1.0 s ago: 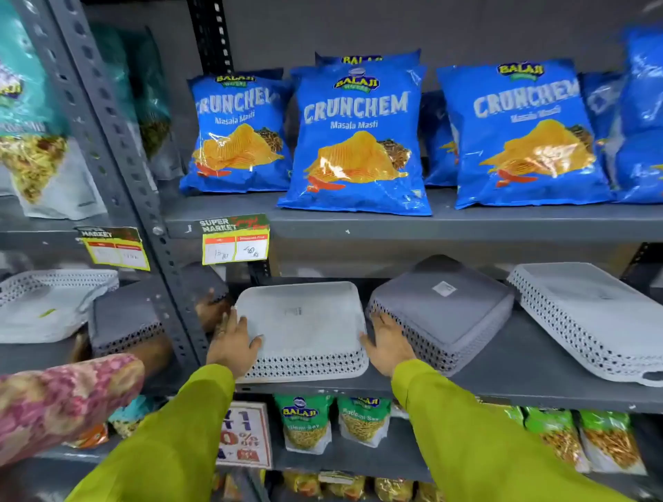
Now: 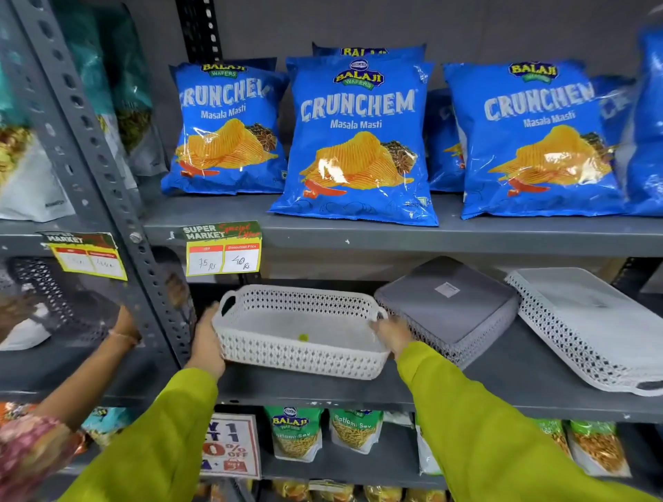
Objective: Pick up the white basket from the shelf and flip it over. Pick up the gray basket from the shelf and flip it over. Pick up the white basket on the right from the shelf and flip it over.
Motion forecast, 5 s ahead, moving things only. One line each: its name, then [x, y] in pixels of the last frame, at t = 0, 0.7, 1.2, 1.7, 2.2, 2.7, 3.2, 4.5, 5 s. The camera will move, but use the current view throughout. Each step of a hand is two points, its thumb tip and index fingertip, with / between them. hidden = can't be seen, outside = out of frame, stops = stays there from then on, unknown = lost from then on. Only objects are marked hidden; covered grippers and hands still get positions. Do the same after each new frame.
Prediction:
white plastic basket: [300, 331] [269, 341] stops
gray plastic basket: [448, 308] [453, 313] [460, 314] [498, 286] [492, 331] stops
white plastic basket: [590, 324] [590, 324] [590, 324] [590, 324] [590, 324] [598, 330] [625, 349] [637, 342] [660, 343]
left hand: [228, 299]/[243, 307] [393, 301]/[386, 313] [439, 321]/[395, 320] [427, 312]/[419, 283] [421, 331]/[410, 315] [546, 292]/[533, 274] [596, 321]/[577, 315] [552, 314]/[548, 302] [419, 350]/[381, 349]
right hand: [359, 317]/[367, 321] [483, 293]/[486, 299] [506, 312]/[508, 304] [568, 261]/[523, 290] [535, 309]/[539, 314] [611, 375]/[595, 319] outside outside [562, 363]/[562, 346]

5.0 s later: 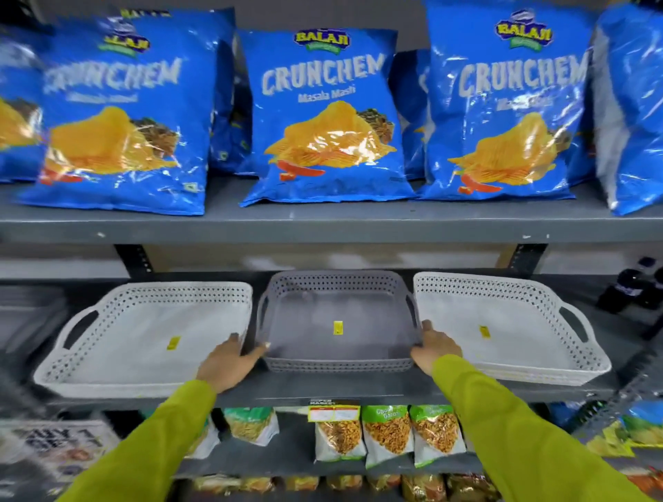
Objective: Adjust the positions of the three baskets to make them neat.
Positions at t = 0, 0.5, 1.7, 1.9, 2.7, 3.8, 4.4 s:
white plastic basket: [153, 338] [170, 331] [177, 315] [179, 315] [169, 330] stops
gray plastic basket: [338, 321] [331, 325] [328, 301] [328, 304] [323, 333] [323, 338] [320, 339]
white plastic basket: [502, 326] [498, 327] [475, 299] [478, 306] [490, 331] stops
left hand: [269, 344]/[241, 344] [262, 348]/[255, 334] [257, 319]/[248, 325] [256, 324]/[247, 329] [244, 359]/[234, 363] [243, 368]/[231, 378] [237, 368]/[227, 382]
right hand: [417, 349]/[424, 333] [411, 347]/[420, 340] [402, 322]/[417, 321] [404, 326]/[418, 326] [411, 357]/[426, 353] stops

